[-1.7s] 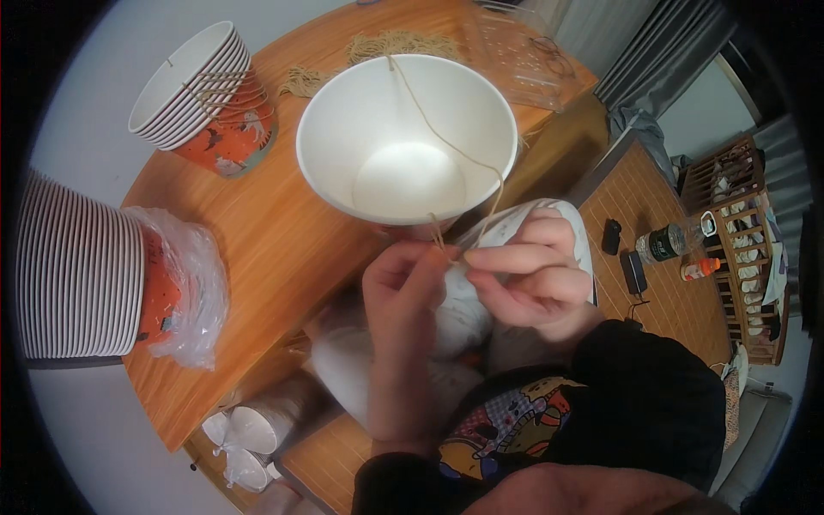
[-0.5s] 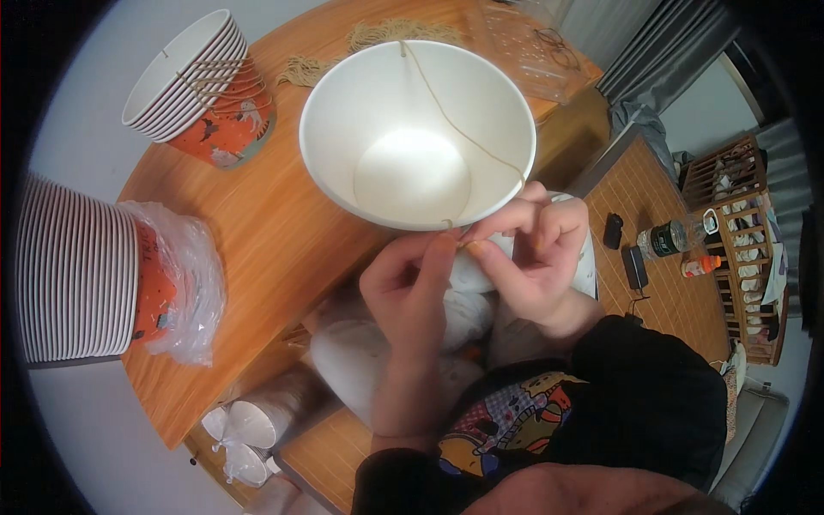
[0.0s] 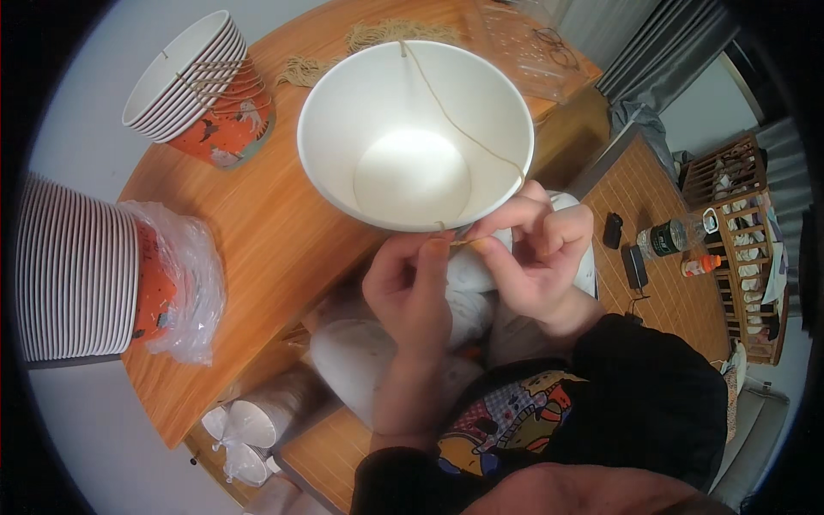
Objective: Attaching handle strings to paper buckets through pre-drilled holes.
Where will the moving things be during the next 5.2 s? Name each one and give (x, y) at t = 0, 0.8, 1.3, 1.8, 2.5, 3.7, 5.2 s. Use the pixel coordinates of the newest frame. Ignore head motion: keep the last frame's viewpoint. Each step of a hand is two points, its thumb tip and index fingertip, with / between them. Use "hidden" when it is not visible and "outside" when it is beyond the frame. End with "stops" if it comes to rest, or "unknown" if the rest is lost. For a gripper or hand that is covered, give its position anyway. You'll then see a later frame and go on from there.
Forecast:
orange paper bucket: (415, 140) (417, 147) (411, 149) (414, 146) (415, 144) (414, 142) (464, 234)
tan handle string: (476, 143) (487, 161) (474, 155) (480, 147) (474, 148) (468, 134) (486, 146)
left hand: (429, 238)/(435, 238) (410, 244)/(428, 249) (417, 249)/(426, 249) (430, 245)/(445, 238) (451, 249)/(458, 240) (411, 243)/(412, 237) (511, 398)/(448, 384)
right hand: (476, 236)/(538, 237) (461, 260)/(521, 276) (471, 244)/(532, 248) (474, 244)/(526, 247) (482, 260)/(513, 261) (455, 268)/(451, 260) (521, 209)/(514, 189)

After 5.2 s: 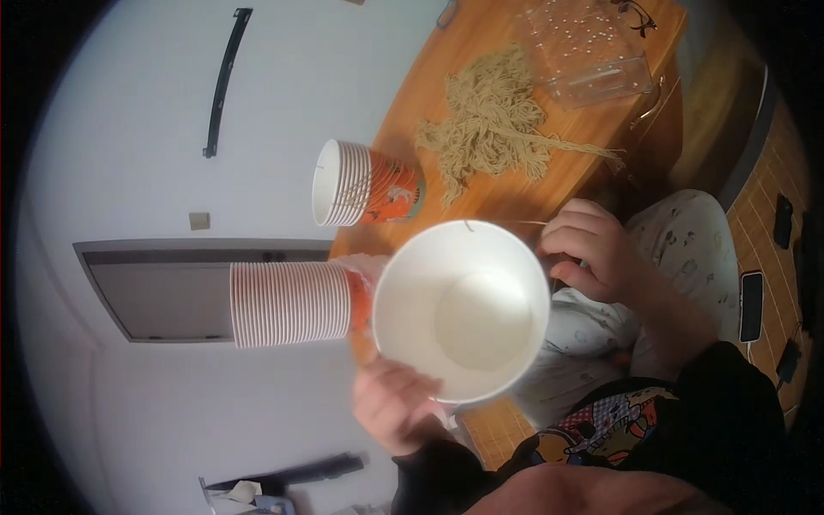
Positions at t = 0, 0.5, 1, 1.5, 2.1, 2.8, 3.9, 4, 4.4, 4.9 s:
orange paper bucket: (461, 312) (284, 174) (298, 158) (304, 179) (317, 182) stops
tan handle string: (518, 221) (434, 202) (369, 190) (323, 184) (336, 182) (339, 188) (342, 187) (342, 187) (342, 189) hidden
left hand: (458, 401)/(431, 381) (273, 191)/(264, 188) (298, 154)/(291, 153) (305, 185)/(301, 191) (313, 202)/(313, 197) (318, 212)/(316, 202) (338, 209)/(327, 206) (338, 208)/(327, 206) (337, 204)/(330, 211) (331, 200)/(313, 199)
right hand: (551, 272)/(552, 251) (544, 281)/(539, 270) (547, 282)/(546, 280) (541, 287)/(539, 286) (538, 286)/(538, 284) stops

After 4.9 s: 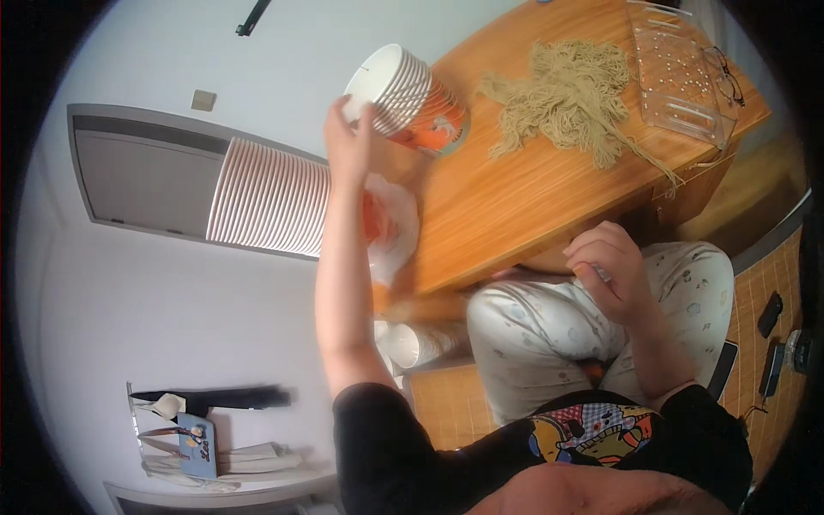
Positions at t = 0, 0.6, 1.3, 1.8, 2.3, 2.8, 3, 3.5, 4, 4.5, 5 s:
orange paper bucket: hidden hidden (214, 202) (216, 191) (215, 190) (118, 268) (286, 349) (523, 351) (617, 246) (602, 269) (466, 173)
left hand: (373, 105)/(350, 99) (393, 79)/(348, 84) (254, 103)/(220, 89) (218, 199)/(226, 194) (226, 193)/(226, 192) (137, 259)/(129, 251) (227, 302)/(209, 279) (394, 339)/(400, 277) (452, 280)/(487, 211) (489, 350)/(526, 197) (461, 237)/(418, 197)
right hand: (578, 264)/(580, 265) (584, 255)/(586, 255) (600, 261)/(602, 260) (606, 286)/(608, 285) (584, 377)/(589, 375) (591, 371)/(595, 366) (595, 353)/(601, 331) (582, 408)/(629, 250) (677, 335)/(638, 233) (640, 284)/(572, 274) (644, 218)/(630, 202)

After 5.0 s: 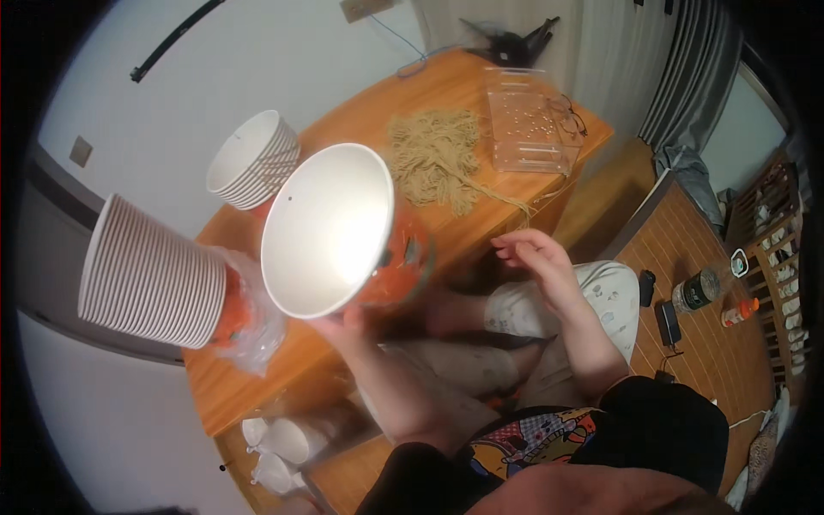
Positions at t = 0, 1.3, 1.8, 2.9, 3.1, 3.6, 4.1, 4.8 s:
orange paper bucket: (345, 234) (402, 231) stops
tan handle string: hidden (464, 111) hidden hidden hidden (503, 305) (481, 325) (464, 307)
left hand: (348, 303)/(289, 272) (396, 296)/(314, 250) (359, 351)/(308, 304) (469, 287)/(498, 320) (478, 292)/(503, 326) (498, 305)/(506, 309) (502, 320)/(500, 305) (455, 318)/(462, 329)
right hand: (519, 246)/(503, 237) (493, 26)/(497, 23) unknown

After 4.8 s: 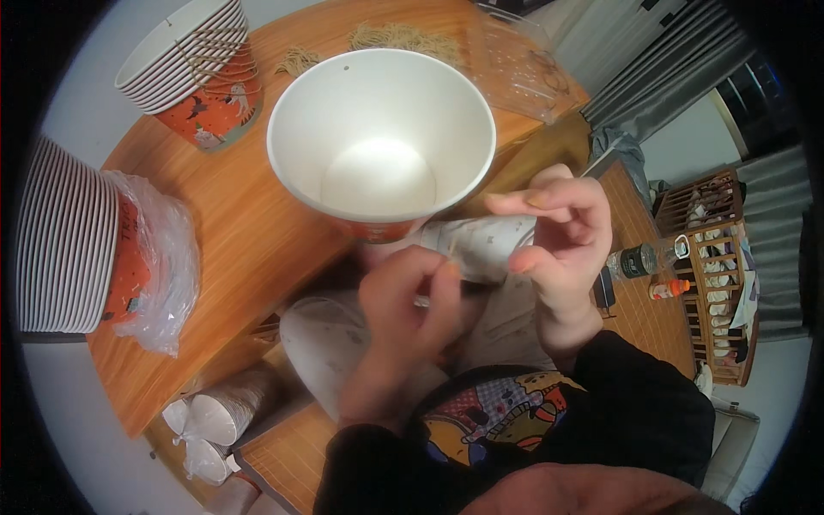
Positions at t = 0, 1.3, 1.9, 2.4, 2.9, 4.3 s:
tan handle string: (453, 248) (433, 216) (427, 223) (417, 223) (421, 216) (426, 224)
left hand: (442, 262)/(448, 276) (446, 236)/(428, 233) (434, 262)/(428, 238) (409, 250)/(400, 233) (405, 241)/(395, 226) (426, 259)/(423, 239)
right hand: (494, 264)/(534, 202) (476, 209)/(453, 158) (457, 269)/(481, 246) (484, 300)/(479, 284) (460, 304)/(449, 303) (444, 265)/(444, 252)

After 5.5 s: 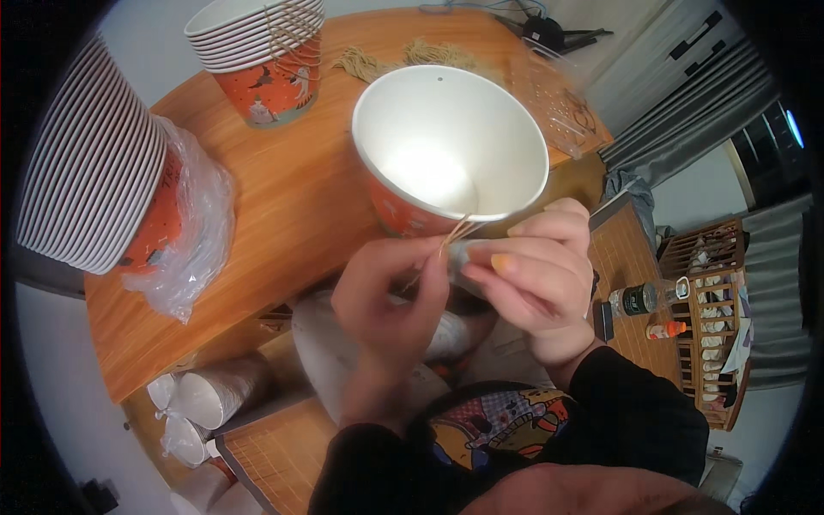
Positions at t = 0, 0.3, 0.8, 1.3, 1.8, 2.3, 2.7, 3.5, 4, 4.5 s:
tan handle string: (455, 233) (457, 233) (458, 235) (453, 237) (454, 235) (456, 233) (461, 234) (465, 241) (467, 242) (474, 241)
left hand: (435, 255)/(428, 244) (430, 256)/(428, 246) (428, 262)/(434, 246) (433, 261)/(436, 244) (439, 263)/(433, 249) (442, 261)/(441, 250) (446, 261)/(444, 252) (449, 250)/(451, 234) (452, 250)/(451, 233) (466, 251)/(463, 234)
right hand: (466, 275)/(476, 252) (461, 269)/(469, 244) (459, 258)/(478, 244) (459, 262)/(500, 266) (455, 262)/(499, 259) (460, 257)/(485, 261) (469, 254)/(499, 262) (486, 245)/(512, 224) (478, 248)/(497, 231) (479, 247)/(494, 237)

